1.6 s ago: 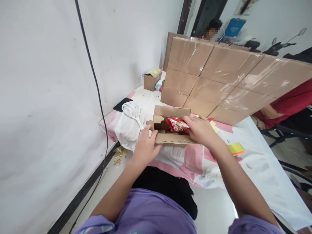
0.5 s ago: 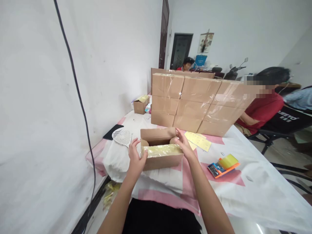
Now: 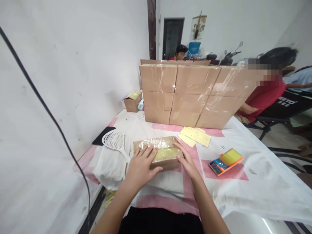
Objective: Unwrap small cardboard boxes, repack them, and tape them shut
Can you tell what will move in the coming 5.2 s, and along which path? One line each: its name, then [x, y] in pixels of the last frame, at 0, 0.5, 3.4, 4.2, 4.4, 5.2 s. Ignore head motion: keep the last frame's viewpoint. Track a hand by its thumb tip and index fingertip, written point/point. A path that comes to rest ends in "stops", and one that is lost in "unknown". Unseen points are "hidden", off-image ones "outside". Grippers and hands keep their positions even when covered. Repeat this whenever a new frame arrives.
small cardboard box with yellow tape: [157, 153] [161, 155] [157, 162] [157, 162] [157, 162] [158, 154]
orange and blue tape dispenser: [226, 162] [225, 162] hidden [210, 161] stops
left hand: [160, 165]/[158, 148] [154, 160]/[156, 153] [121, 197]/[118, 199] [155, 186]/[152, 181] [147, 182]/[141, 169] [157, 169]/[157, 158]
right hand: [177, 155]/[174, 145] [227, 155]/[223, 154] unknown

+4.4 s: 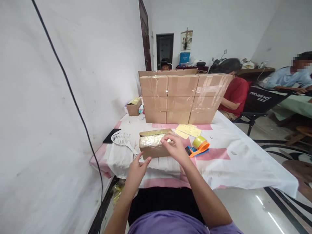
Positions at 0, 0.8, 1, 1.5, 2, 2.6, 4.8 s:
small cardboard box with yellow tape: [156, 143] [158, 142] [157, 143] [187, 129] [232, 126] [222, 109] hidden
small cardboard box with yellow tape: [134, 107] [134, 107] [134, 107] [134, 107] [134, 107] [134, 107] [129, 100]
left hand: [151, 156]/[146, 152] [157, 152]/[157, 146] [157, 155]/[156, 147] [175, 143]/[172, 136] [182, 146]/[184, 142] [182, 143]/[183, 142] [119, 101]/[121, 102]
right hand: [160, 140]/[161, 145] [162, 127]/[164, 124] [168, 137]/[168, 130] [194, 146]/[209, 132] [227, 130]/[247, 127] [214, 109]/[215, 109] [127, 108]/[132, 101]

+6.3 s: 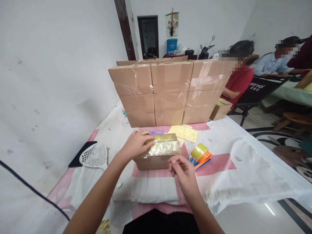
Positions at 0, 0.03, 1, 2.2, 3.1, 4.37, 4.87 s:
small cardboard box with yellow tape: [158, 151] [158, 151] [160, 163] [164, 179] [187, 220] outside outside
left hand: [154, 141]/[156, 140] [154, 140]/[155, 140] [153, 148]/[152, 141] [151, 148]/[150, 155] [161, 182]/[154, 202] outside unknown
right hand: [171, 159]/[169, 164] [170, 158]/[168, 163] [156, 175]/[156, 167] [159, 160]/[158, 159] [165, 176]/[165, 195] [169, 225]/[161, 233] outside

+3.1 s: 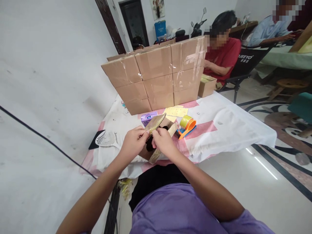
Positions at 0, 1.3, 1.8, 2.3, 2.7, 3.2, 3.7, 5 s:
small cardboard box with yellow tape: [158, 138] [158, 154] [160, 158] [160, 173] [190, 162] [184, 183] [156, 189] [170, 184]
left hand: [149, 132]/[146, 143] [154, 156]/[151, 161] unknown
right hand: [153, 132]/[153, 141] [154, 148]/[152, 157] [161, 188]/[168, 189] [186, 198]/[189, 210] [181, 174]/[190, 179] [176, 167]/[183, 183] [172, 173]/[177, 179] [169, 172]/[176, 182]

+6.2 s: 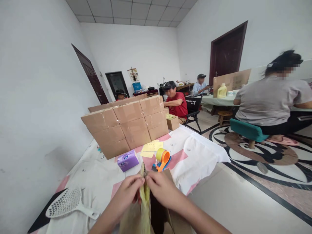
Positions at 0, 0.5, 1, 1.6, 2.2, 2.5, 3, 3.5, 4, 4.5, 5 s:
small cardboard box with yellow tape: [149, 208] [143, 206] [142, 195] [136, 195] [141, 191] [135, 199] [143, 193] [135, 189] [141, 201] [135, 201] [136, 202]
left hand: [146, 178]/[142, 188] [141, 168]/[139, 174] [140, 174]/[139, 185] [137, 188]/[135, 202] [128, 182]/[124, 199] [130, 185]/[121, 203] [131, 193]/[128, 204] [129, 208]/[130, 222] [128, 213]/[128, 232] [124, 206]/[125, 226] outside
right hand: [146, 177]/[149, 189] [139, 166]/[142, 173] [134, 172]/[136, 182] [136, 182]/[143, 195] [133, 197]/[139, 208] [134, 201]/[144, 211] [136, 197]/[143, 207] [133, 199]/[140, 217] [133, 211]/[145, 221] [129, 218]/[143, 233] [133, 221]/outside

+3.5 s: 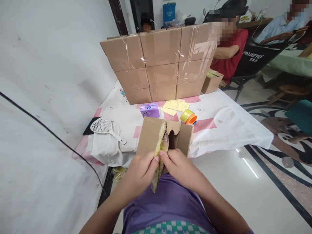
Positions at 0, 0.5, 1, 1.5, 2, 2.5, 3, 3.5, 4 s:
small cardboard box with yellow tape: [163, 143] [168, 154] [162, 152] [162, 152] [158, 152] [161, 158] [157, 150] [167, 146] [126, 146]
left hand: [157, 157]/[157, 166] [155, 159]/[154, 171] [152, 153]/[152, 167] [165, 179]/[155, 180] [158, 180]/[154, 191] [154, 183]/[149, 207] [148, 185]/[145, 197] [149, 187]/[148, 199] [118, 178]/[112, 197]
right hand: [161, 151]/[166, 166] [159, 159]/[170, 171] [157, 165]/[168, 179] [158, 165]/[164, 178] [155, 172]/[161, 184] [159, 175]/[167, 190] [149, 174]/[155, 195] [153, 184]/[159, 194] [160, 177]/[168, 192]

